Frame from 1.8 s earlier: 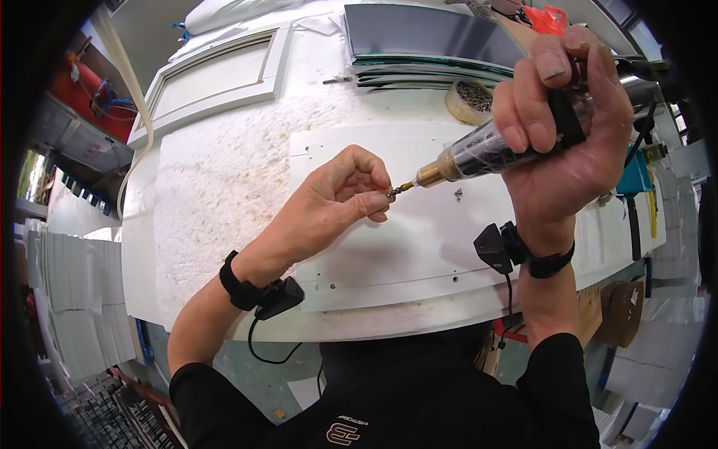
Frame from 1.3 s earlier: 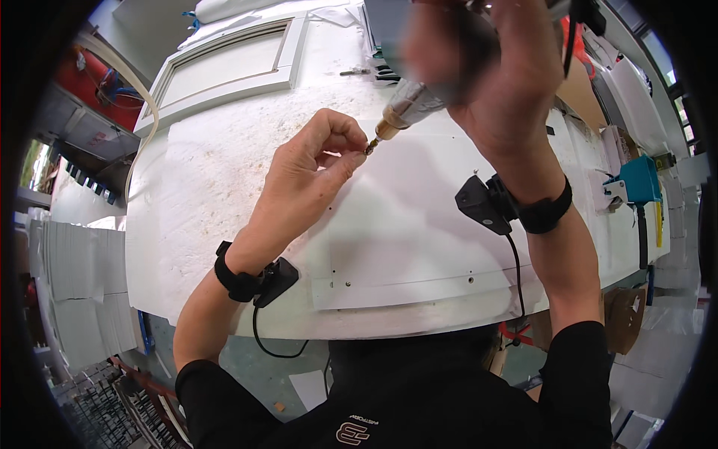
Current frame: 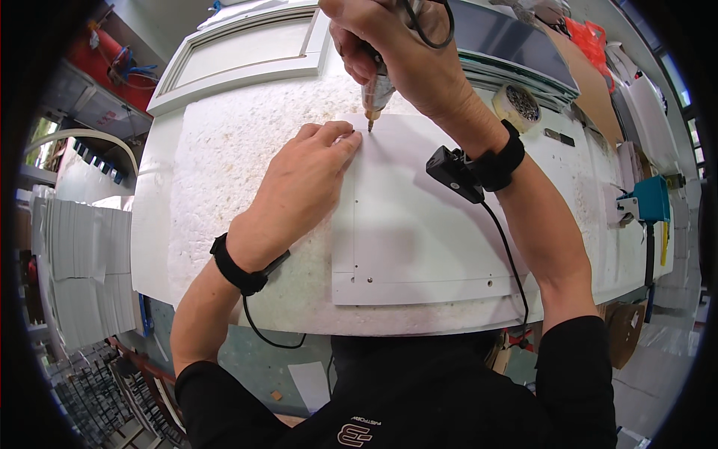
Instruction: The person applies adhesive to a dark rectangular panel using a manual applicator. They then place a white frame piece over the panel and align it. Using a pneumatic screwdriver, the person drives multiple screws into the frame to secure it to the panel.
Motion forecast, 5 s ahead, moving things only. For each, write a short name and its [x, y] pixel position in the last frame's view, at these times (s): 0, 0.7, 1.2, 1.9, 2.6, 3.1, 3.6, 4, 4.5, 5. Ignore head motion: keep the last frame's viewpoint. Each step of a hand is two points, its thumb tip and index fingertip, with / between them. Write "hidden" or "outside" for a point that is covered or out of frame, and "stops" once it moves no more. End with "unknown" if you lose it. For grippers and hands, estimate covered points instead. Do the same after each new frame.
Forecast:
pneumatic screwdriver: [381, 62] [616, 123] [638, 177] [618, 189] [582, 163] [552, 136] [383, 68] [371, 62] [358, 77] [543, 96]
small metal screw: [370, 132] [361, 131] [354, 130] stops
small metal screw: hidden [505, 178] [494, 175] [426, 200] [408, 193] [395, 188] [359, 134] [360, 133] [354, 145] [356, 143]
left hand: [342, 157]/[356, 138] [425, 173]/[430, 155] [495, 177]/[485, 166] [421, 206]/[416, 193] [403, 205]/[400, 192] [387, 196]/[386, 184] [343, 152]/[350, 134] [345, 149]/[350, 130] [329, 144]/[341, 121] [367, 158]/[375, 140]

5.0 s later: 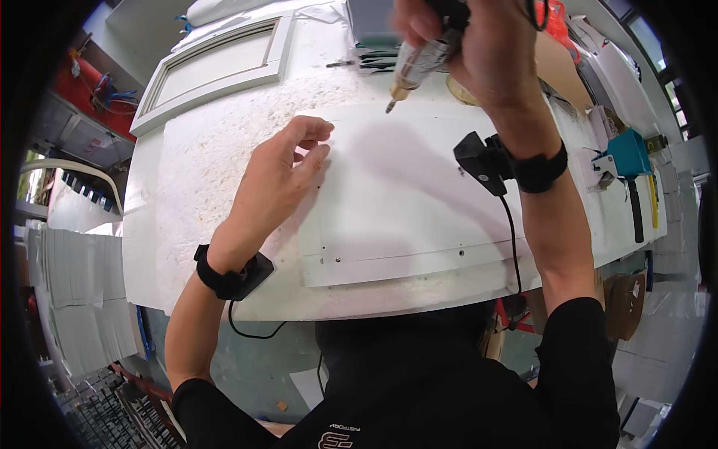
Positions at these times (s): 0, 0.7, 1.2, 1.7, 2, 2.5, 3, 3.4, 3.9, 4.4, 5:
pneumatic screwdriver: [435, 39] [597, 140] [594, 144] [591, 145] [578, 156] [534, 144] [478, 129] [307, 110] [296, 123] [291, 122] [571, 124]
small metal screw: hidden [460, 169] [459, 170] [448, 176] [415, 202] [388, 210] [357, 204] [319, 172] [319, 183] [288, 211] hidden
left hand: [325, 147]/[331, 131] [455, 170]/[457, 164] [448, 168]/[446, 162] [438, 181]/[434, 173] [413, 205]/[405, 189] [385, 215]/[376, 197] [350, 209]/[343, 194] [307, 182]/[307, 169] [304, 189]/[308, 176] [288, 181]/[301, 165] [393, 185]/[395, 171]
right hand: outside [615, 104]/[590, 92] [608, 109]/[580, 101] [618, 111]/[589, 96] [645, 113]/[619, 87] [619, 79]/[577, 57] [564, 22]/[482, 16] outside/[243, 41] [222, 43]/[239, 87] [219, 107]/[251, 133] [616, 53]/[565, 57]

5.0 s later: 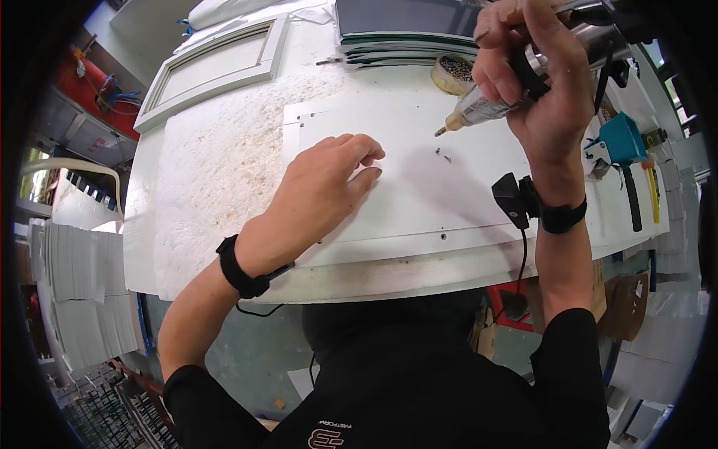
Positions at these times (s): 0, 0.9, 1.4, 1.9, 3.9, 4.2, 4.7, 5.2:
pneumatic screwdriver: [522, 81] [571, 127] [569, 129] [568, 129] [541, 151] [433, 157] [362, 163] [343, 167]
small metal screw: hidden [434, 148] [438, 156] [437, 157] [319, 191] [313, 241] [309, 242] [305, 239]
left hand: [371, 170]/[374, 157] [428, 152]/[429, 145] [429, 156]/[430, 151] [423, 161]/[426, 154] [315, 193]/[308, 187] [309, 245]/[297, 231] [305, 248]/[293, 237] [303, 245]/[290, 231]
right hand: outside/[507, 18] [598, 87]/[568, 85] [598, 89]/[570, 88] [595, 89]/[565, 88] [602, 94]/[577, 94] [528, 39]/[480, 54] [420, 27]/[364, 65] [391, 35]/[337, 72]

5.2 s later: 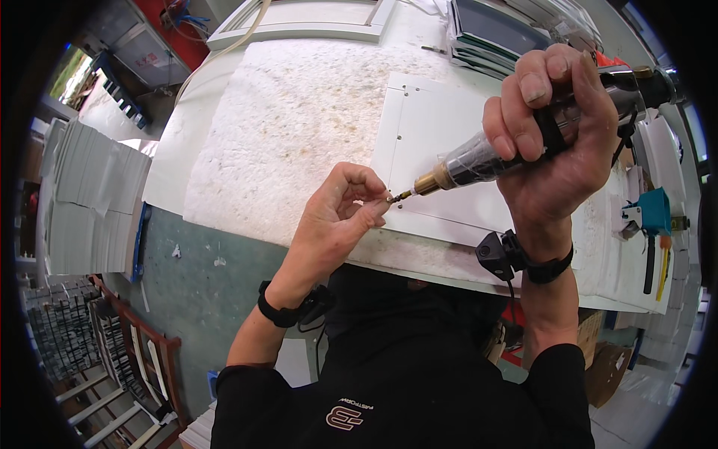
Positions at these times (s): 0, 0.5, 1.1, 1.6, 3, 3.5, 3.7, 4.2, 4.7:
pneumatic screwdriver: [522, 139] [518, 138] [471, 114] [436, 118] [645, 217] [641, 222] [640, 226] [633, 217] [631, 216]
small metal screw: [390, 200] [391, 200] [394, 188] [385, 193] hidden hidden hidden [439, 191] [439, 191]
small metal screw: hidden hidden hidden hidden [510, 178] [496, 194] [472, 218] [475, 222] [477, 224]
left hand: [388, 204]/[377, 187] [384, 205]/[377, 190] [376, 197]/[382, 179] [367, 190]/[374, 173] [528, 187]/[531, 182] [525, 204]/[524, 195] [510, 216]/[508, 210] [507, 224]/[503, 207] [502, 227]/[504, 215]
right hand: [593, 75]/[557, 75] [593, 74]/[556, 73] [451, 28]/[430, 67] [376, 59]/[383, 92] [665, 191]/[647, 192] [669, 208]/[655, 201] [676, 211]/[663, 205] [670, 184]/[653, 181] [667, 187]/[647, 184]

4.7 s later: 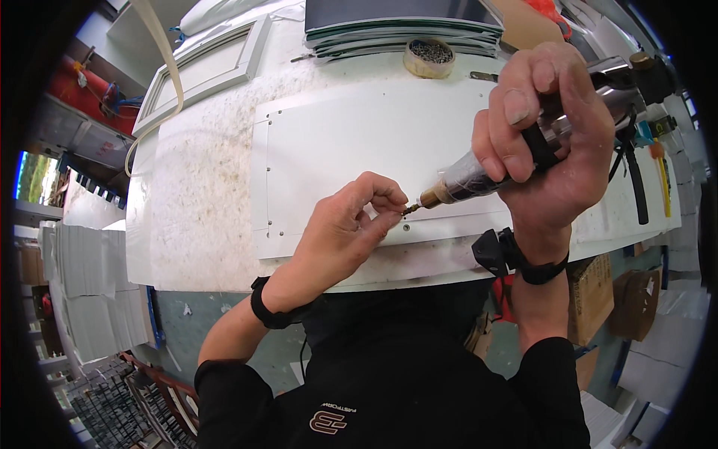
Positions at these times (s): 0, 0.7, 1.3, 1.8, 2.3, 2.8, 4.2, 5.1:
pneumatic screwdriver: [527, 148] [489, 155] [469, 161] [461, 158] [493, 147] [502, 118] [549, 143] [578, 141]
small metal screw: [404, 212] [411, 213] [403, 221] [406, 221] [385, 204] stops
left hand: [398, 216]/[397, 202] [394, 221]/[400, 208] [387, 252]/[399, 218] [384, 248]/[399, 219] [372, 235]/[384, 206] [408, 205]/[413, 202] [472, 210]/[456, 212] [490, 182]/[486, 171]
right hand: [582, 70]/[536, 85] [476, 86]/[452, 131] [419, 116]/[420, 134] [373, 139]/[407, 148] [444, 88]/[439, 117] [543, 39]/[501, 55] [584, 87]/[560, 91] [613, 87]/[586, 85]

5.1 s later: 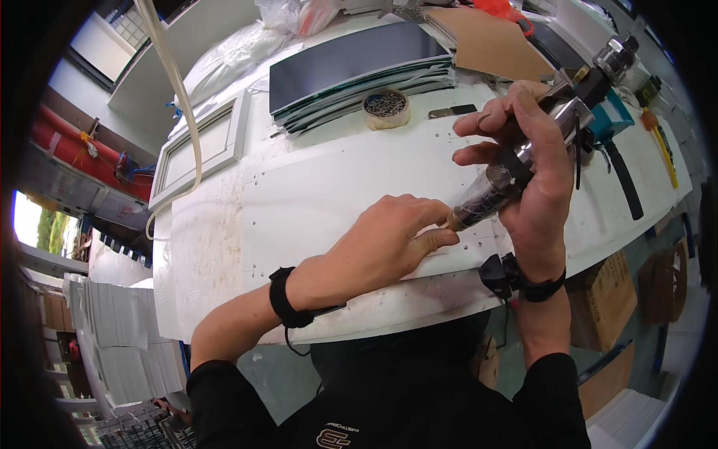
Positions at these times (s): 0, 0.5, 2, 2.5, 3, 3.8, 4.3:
pneumatic screwdriver: [518, 166] [496, 90] [558, 134] [412, 102] [398, 103] [323, 75] [316, 79]
small metal screw: hidden hidden [346, 183] [354, 192] [352, 190] [350, 149] [349, 149]
left hand: [443, 227]/[443, 215] [369, 104]/[374, 98] [343, 186]/[341, 186] [345, 191]/[351, 197] [345, 193]/[351, 196] [342, 153]/[348, 150] [337, 160]/[344, 149]
right hand: [533, 94]/[506, 104] [474, 104]/[496, 72] [590, 71]/[562, 86] [437, 24]/[407, 46] [426, 27]/[395, 48] [291, 30]/[308, 44] [281, 42]/[298, 57]

